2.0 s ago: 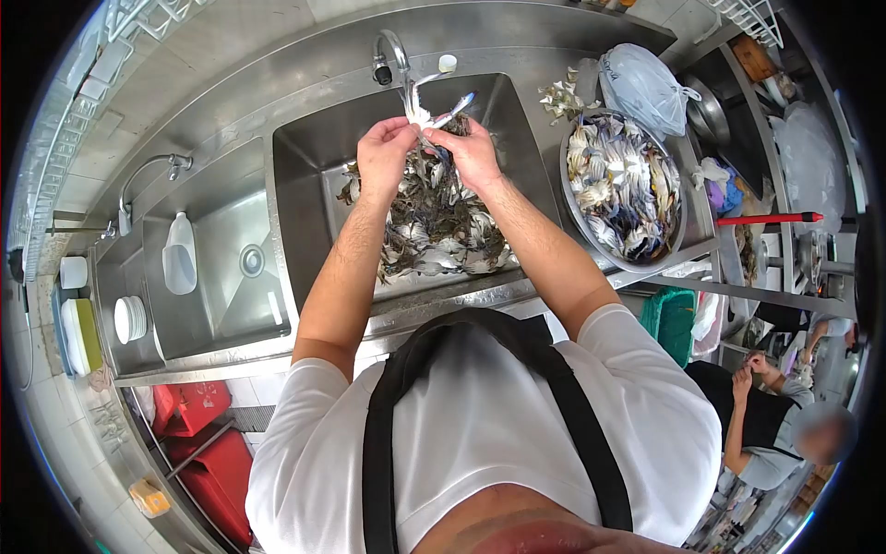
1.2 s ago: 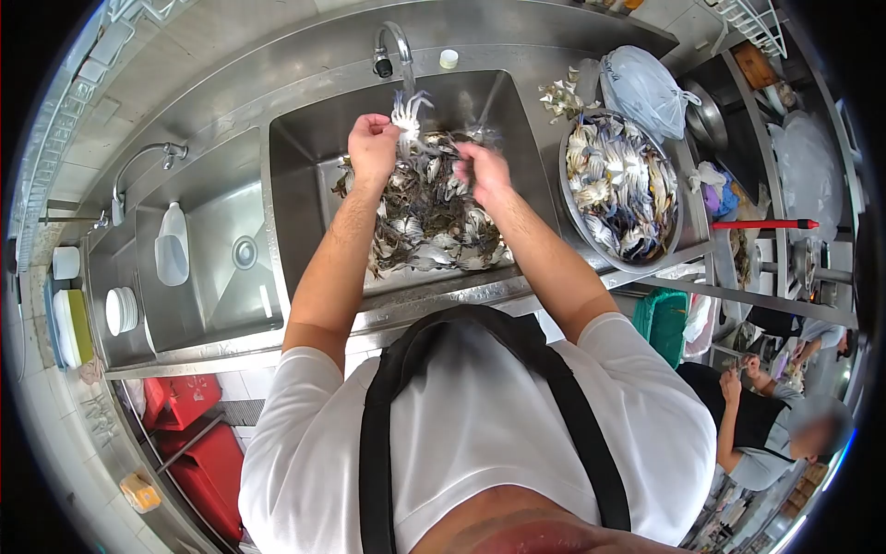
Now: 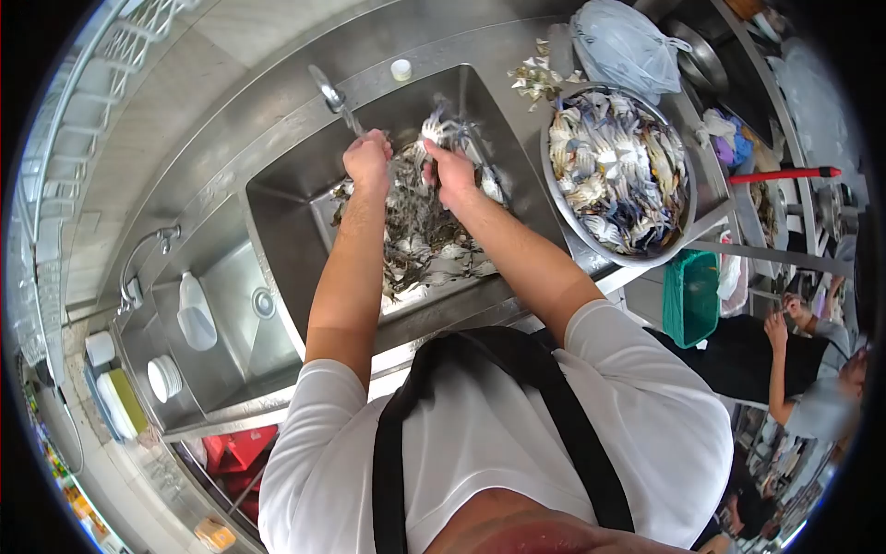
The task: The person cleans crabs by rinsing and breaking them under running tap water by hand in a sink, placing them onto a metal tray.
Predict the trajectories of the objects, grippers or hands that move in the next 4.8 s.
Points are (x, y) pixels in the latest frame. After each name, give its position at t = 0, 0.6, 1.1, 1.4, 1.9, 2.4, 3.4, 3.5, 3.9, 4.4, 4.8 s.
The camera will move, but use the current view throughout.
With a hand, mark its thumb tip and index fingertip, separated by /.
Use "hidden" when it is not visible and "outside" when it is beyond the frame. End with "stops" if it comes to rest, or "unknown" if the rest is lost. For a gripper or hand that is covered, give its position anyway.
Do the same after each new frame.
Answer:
blue and white crab: (436, 129) (387, 144) (377, 146) (384, 137) (625, 196) hidden hidden hidden hidden hidden hidden
blue and white crab: hidden hidden hidden hidden hidden hidden (367, 151) (364, 153) (369, 160) (383, 143) hidden
left hand: (381, 131)/(385, 130) (367, 125)/(370, 123) (364, 155)/(367, 154) (384, 140)/(385, 140) (613, 207)/(619, 183) (520, 177)/(515, 164) (361, 167)/(356, 164) (353, 168)/(350, 164) (351, 170)/(347, 159) (365, 144)/(372, 144) (458, 144)/(458, 143)
right hand: (425, 143)/(431, 148) (387, 157)/(391, 159) (381, 155)/(383, 153) (393, 148)/(394, 145) (439, 216)/(435, 218) (416, 223)/(408, 209) (388, 119)/(371, 137) (393, 119)/(376, 145) (376, 156)/(372, 153) (381, 144)/(386, 143) (420, 173)/(422, 177)

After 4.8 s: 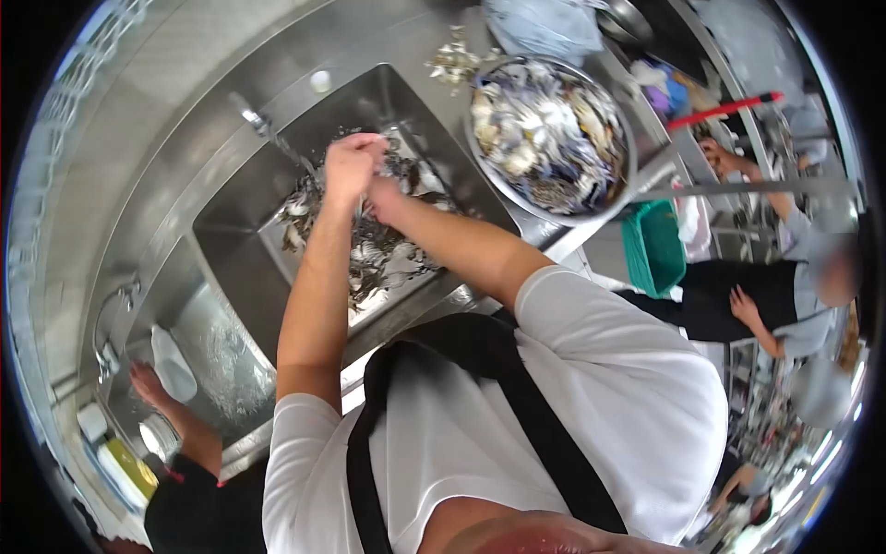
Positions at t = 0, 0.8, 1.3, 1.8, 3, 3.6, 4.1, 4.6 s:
blue and white crab: hidden hidden (379, 201) (358, 194) (550, 179) hidden hidden hidden
blue and white crab: hidden hidden hidden hidden hidden (385, 219) (351, 250) (361, 258)
left hand: (381, 141)/(381, 140) (409, 160)/(409, 151) (549, 204)/(557, 200) (304, 149)/(308, 147) (375, 282)/(373, 277) (392, 244)/(381, 225) (351, 269)/(342, 254) (356, 276)/(352, 263)
right hand: (352, 177)/(355, 181) (354, 220)/(355, 222) (361, 207)/(367, 211) (348, 188)/(352, 188) (543, 191)/(546, 178) (410, 238)/(413, 222) (364, 257)/(356, 245) (371, 271)/(364, 254)

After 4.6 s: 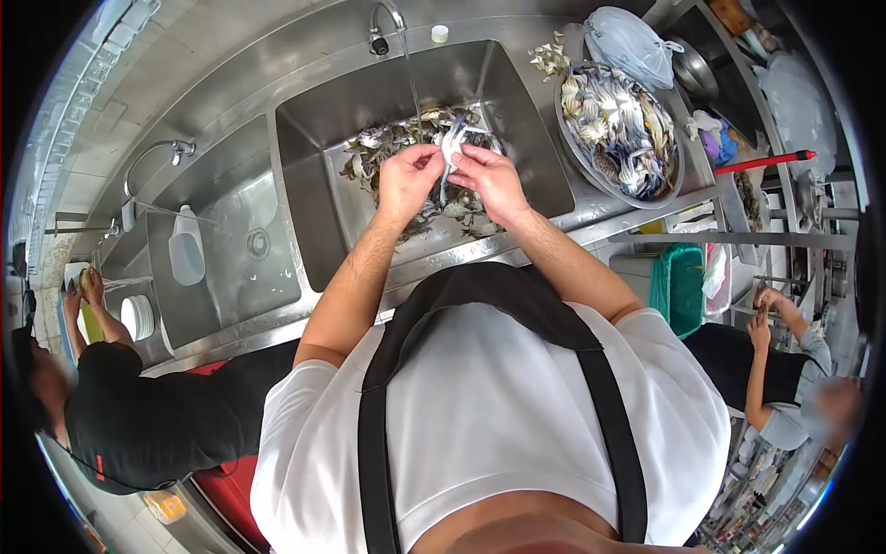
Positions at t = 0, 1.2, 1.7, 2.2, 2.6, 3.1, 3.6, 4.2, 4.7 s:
blue and white crab: (451, 145) (464, 134) (464, 132) (470, 130) (476, 120) (448, 133) (411, 67) stops
left hand: (442, 157)/(439, 149) (456, 146)/(455, 139) (444, 132)/(444, 129) (455, 131)/(454, 130) (428, 116)/(435, 114) (458, 47)/(458, 46) (404, 65)/(405, 68) (413, 60)/(415, 64) (410, 67)/(408, 69)
right hand: (458, 155)/(452, 148) (470, 139)/(465, 133) (475, 131)/(468, 128) (467, 137)/(468, 139) (472, 124)/(473, 125) (448, 121)/(449, 124) (414, 60)/(409, 59) (430, 59)/(432, 61) (425, 61)/(424, 65)

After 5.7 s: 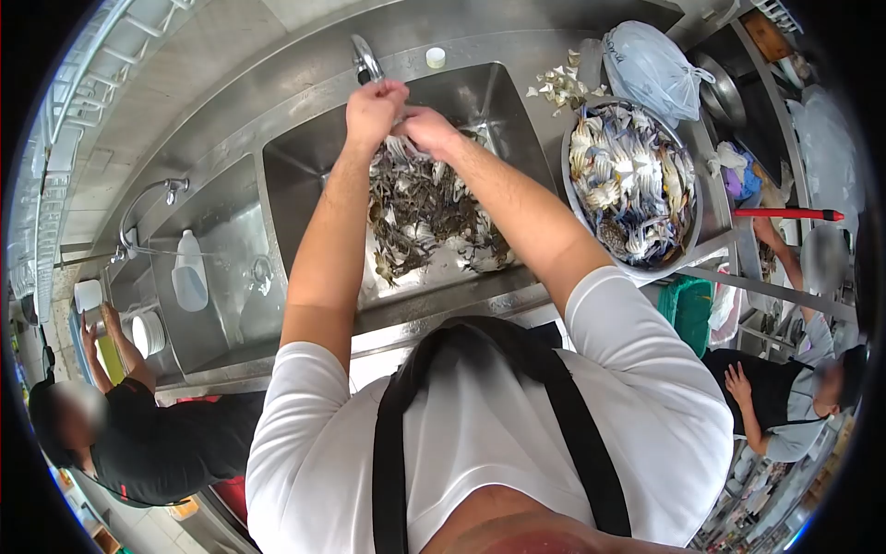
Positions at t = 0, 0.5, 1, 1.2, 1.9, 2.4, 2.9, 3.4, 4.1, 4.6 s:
blue and white crab: (397, 138) (683, 131) (676, 184) hidden hidden hidden hidden hidden hidden hidden
crab with long blue claws: hidden hidden hidden hidden hidden (447, 205) (492, 207) (516, 215) (526, 214) (526, 217)
left hand: (397, 88)/(397, 92) (372, 198)/(374, 202) (414, 214)/(413, 217) (437, 234)/(435, 236) (439, 217)/(428, 220) (432, 205)/(423, 203) (468, 219)/(468, 216) (506, 221)/(502, 218) (516, 221)/(512, 218) (506, 209)/(500, 201)
right hand: (396, 126)/(392, 118) (668, 140)/(679, 118) (672, 186)/(673, 167) (587, 204)/(582, 190) (514, 249)/(517, 235) (496, 191)/(480, 192) (507, 193)/(485, 197) (517, 219)/(506, 215) (527, 216)/(517, 208) (533, 215)/(520, 208)

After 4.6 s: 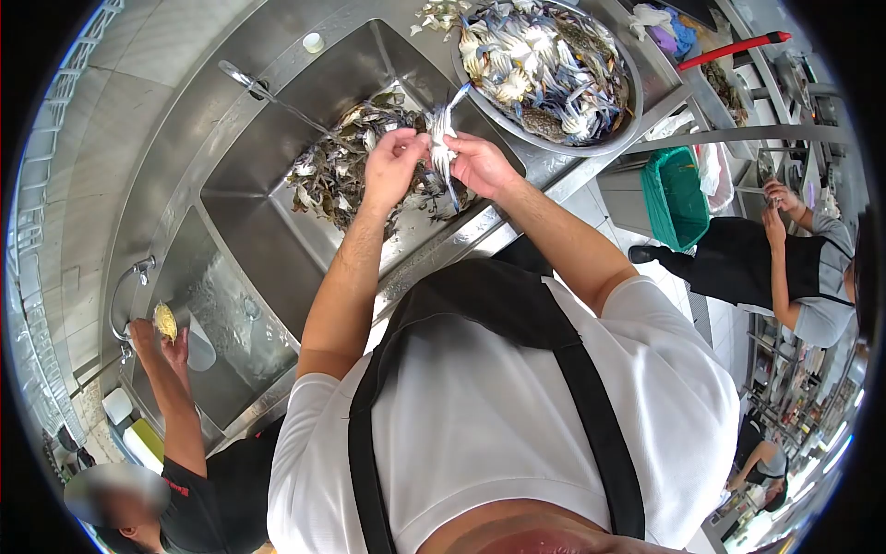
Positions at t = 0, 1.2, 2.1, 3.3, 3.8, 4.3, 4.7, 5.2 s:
crab with long blue claws: (442, 141) (435, 107) (301, 103) (289, 108) (316, 79) (569, 5) hidden hidden
left hand: (419, 142)/(413, 138) (396, 100)/(396, 107) (280, 98)/(282, 101) (286, 109)/(286, 112) (298, 108)/(304, 105) (299, 100)/(303, 98) (295, 101)/(300, 99) (366, 240)/(367, 238)
right hand: (447, 136)/(433, 136) (431, 116)/(427, 109) (305, 96)/(299, 101) (295, 111)/(293, 104) (327, 91)/(328, 74) outside (481, 53)/(483, 42) (468, 200)/(476, 190)

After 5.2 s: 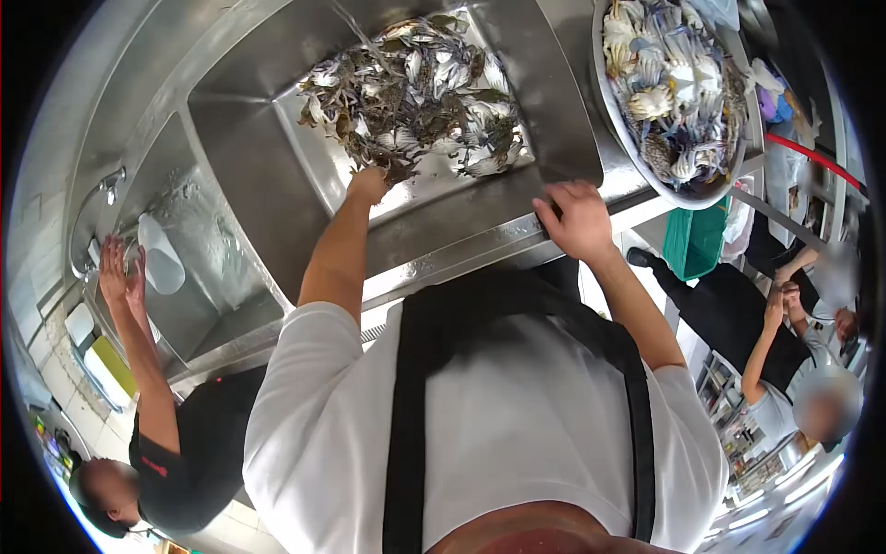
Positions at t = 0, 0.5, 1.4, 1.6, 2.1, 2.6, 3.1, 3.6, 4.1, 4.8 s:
blue and white crab: hidden hidden (456, 199) (478, 176) (488, 155) (450, 115) (380, 32) (364, 24) (348, 16) outside
left hand: (382, 180)/(382, 177) (421, 180)/(418, 167) (444, 222)/(439, 195) (467, 201)/(452, 173) (463, 179)/(454, 159) (429, 129)/(430, 123) outside outside (279, 62)/(284, 72) (330, 170)/(334, 168)
right hand: (542, 198)/(552, 188) (555, 199)/(561, 195) (476, 215)/(465, 193) (494, 201)/(483, 178) (505, 181)/(490, 159) (455, 138)/(455, 122) (378, 26)/(380, 21) (387, 53)/(396, 55) (330, 7)/(334, 9) outside

